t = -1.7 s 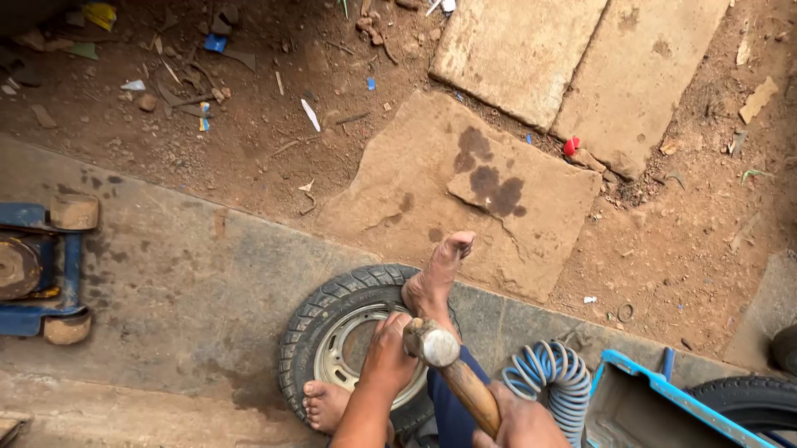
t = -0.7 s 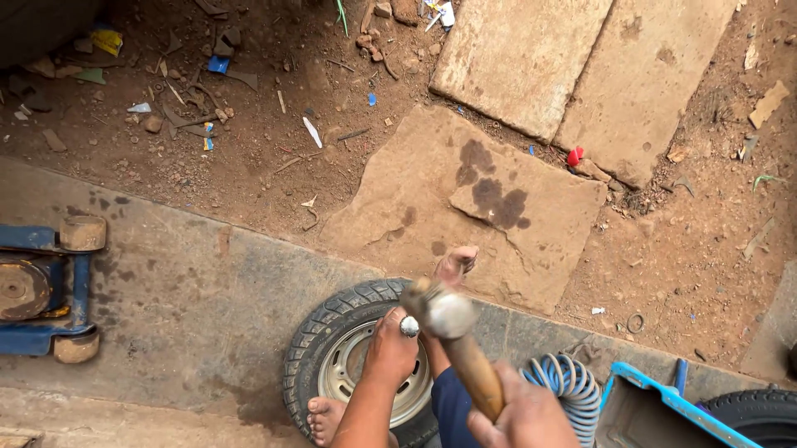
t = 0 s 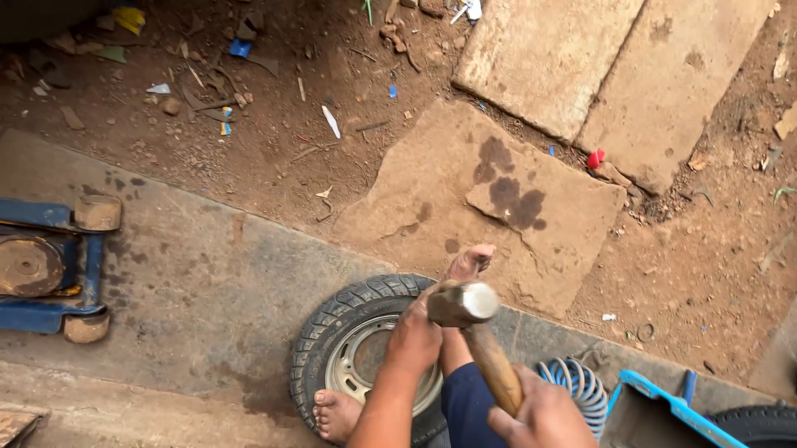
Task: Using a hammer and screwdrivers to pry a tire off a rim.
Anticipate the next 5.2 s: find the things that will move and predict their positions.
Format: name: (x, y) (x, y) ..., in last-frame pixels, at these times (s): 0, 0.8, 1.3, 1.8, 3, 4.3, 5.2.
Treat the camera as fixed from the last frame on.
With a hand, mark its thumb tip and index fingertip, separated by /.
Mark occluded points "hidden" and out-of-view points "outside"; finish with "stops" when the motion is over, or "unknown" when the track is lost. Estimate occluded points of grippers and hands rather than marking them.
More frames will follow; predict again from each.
wooden-handled sledge hammer: (483, 343) (497, 347) (735, 274) (576, 321) hidden (697, 351) (506, 317)
steel tire pry bar: hidden hidden (444, 306) (464, 309) (448, 304) (449, 307) (416, 303)
left hand: (441, 307)/(442, 284) (461, 306)/(460, 296) (456, 298)/(449, 305) (463, 301)/(464, 293) (446, 305)/(446, 300) (451, 295)/(445, 300) (435, 297)/(426, 290)
right hand: (494, 414)/(500, 360) (498, 418)/(512, 370) (604, 422)/(611, 393) (542, 396)/(539, 377) (579, 402)/(590, 380) (546, 387)/(548, 349) (516, 393)/(521, 362)

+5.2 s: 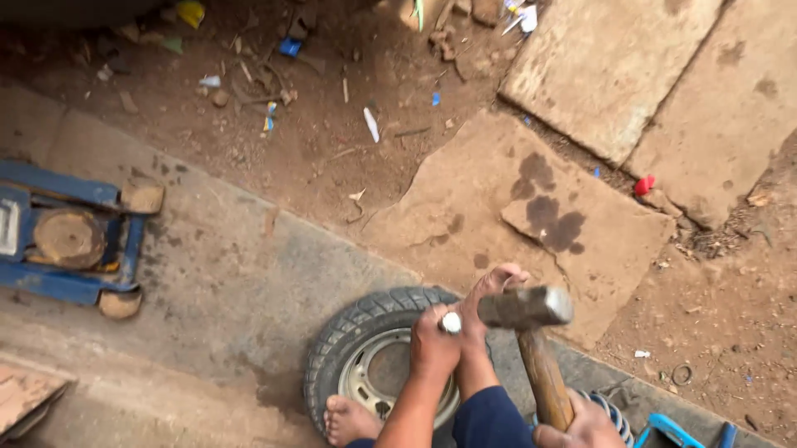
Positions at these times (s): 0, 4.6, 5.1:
wooden-handled sledge hammer: (538, 348) outside outside
steel tire pry bar: (447, 324) outside outside
left hand: (468, 320)/(458, 311) outside outside
right hand: (542, 431)/(550, 398) outside outside

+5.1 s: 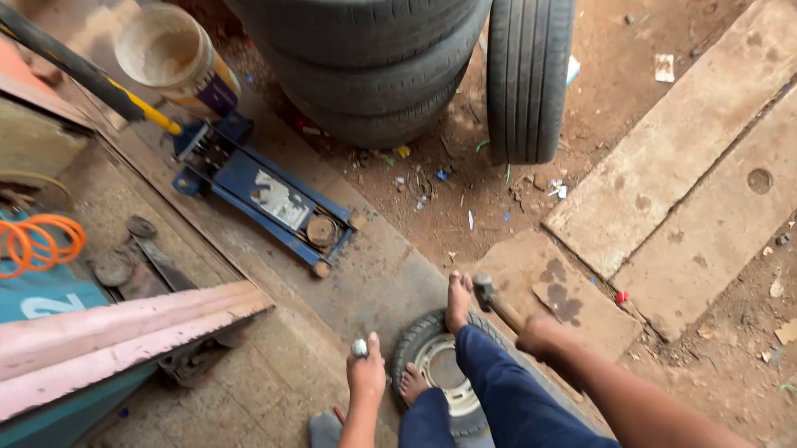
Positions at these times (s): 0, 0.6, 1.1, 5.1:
wooden-handled sledge hammer: (508, 316) (519, 297) (503, 279) (530, 276)
steel tire pry bar: (360, 351) (396, 320) (444, 300) (443, 286)
left hand: (373, 329)/(378, 352) (407, 304)/(411, 326) (454, 286)/(451, 300) (448, 285)/(445, 285)
right hand: (526, 340)/(534, 346) (523, 318)/(532, 322) (501, 300)/(509, 302) (535, 316)/(552, 315)

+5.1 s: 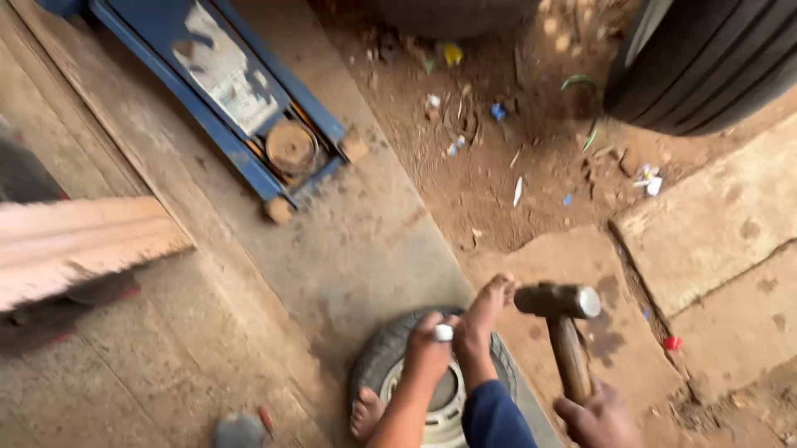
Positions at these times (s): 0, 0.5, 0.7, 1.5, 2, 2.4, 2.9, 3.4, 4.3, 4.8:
wooden-handled sledge hammer: (565, 341) (613, 403) (636, 433) outside outside outside outside outside outside outside
steel tire pry bar: (441, 333) outside outside outside outside outside outside outside outside outside
left hand: (449, 335)/(444, 330) (263, 430)/(258, 426) outside outside outside outside outside outside outside outside
right hand: (564, 408)/(584, 405) outside/(644, 443) outside outside outside outside outside outside outside outside

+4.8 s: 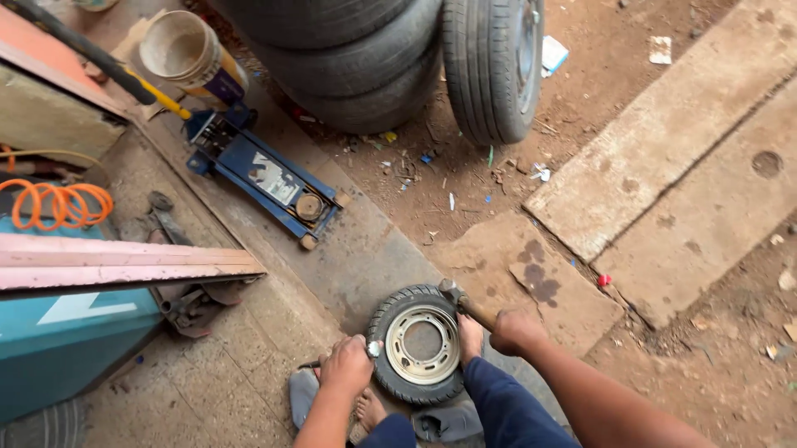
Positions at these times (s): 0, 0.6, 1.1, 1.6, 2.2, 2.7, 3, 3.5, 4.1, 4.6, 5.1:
wooden-handled sledge hammer: (477, 312) (446, 357) (339, 356) (304, 347) (295, 348) (307, 327) stops
steel tire pry bar: (346, 356) (291, 385) (267, 395) (277, 386) (281, 368) (288, 367) (296, 358) stops
scooter tire on cream rim: (421, 343) (421, 343) (421, 343) (421, 343) (421, 343) (421, 343) (421, 343) (422, 330) (424, 328) (422, 321) (445, 328)
left hand: (375, 347)/(362, 349) (318, 393)/(317, 389) (293, 412)/(290, 393) (298, 405)/(301, 404) (299, 383)/(305, 377) (318, 374)/(319, 367) (369, 356)/(358, 350) (386, 350)/(363, 355) (377, 348)/(355, 354) (372, 336)/(352, 344) (412, 302)/(401, 294)
right hand: (501, 334)/(504, 327) (462, 383)/(465, 370) (359, 370)/(362, 364) (321, 364)/(324, 354) (313, 361)/(314, 348) (327, 356)/(330, 345) (390, 338)/(396, 326) (413, 372)/(418, 357) (419, 382)/(423, 367) (402, 363)/(413, 336) (434, 325)/(433, 319)

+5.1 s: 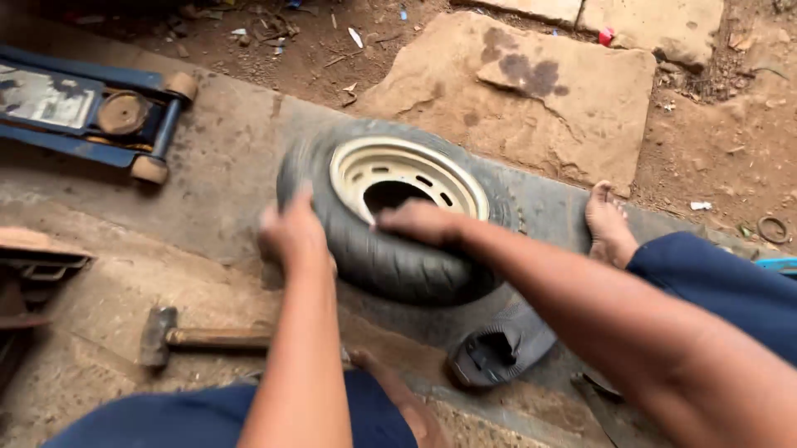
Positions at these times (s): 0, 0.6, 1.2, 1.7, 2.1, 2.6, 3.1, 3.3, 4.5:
scooter tire on cream rim: (398, 209) (356, 192) (405, 168) (418, 150) (412, 159) (399, 159) (398, 167) (391, 171) (377, 185)
left hand: (308, 180)/(292, 198) (400, 209)/(311, 148) (397, 196)/(324, 120) (377, 159)/(327, 104) (380, 185)/(303, 98) (353, 218)/(289, 144) (361, 215)/(297, 141) (367, 217)/(295, 156) (426, 230)/(343, 188)
right hand: (377, 220)/(376, 225) (379, 175)/(333, 162) (367, 246)/(352, 185) (344, 237)/(354, 169) (349, 237)/(357, 173) (344, 281)/(351, 204) (346, 288)/(358, 221) (362, 273)/(376, 216) (346, 179)/(379, 72)

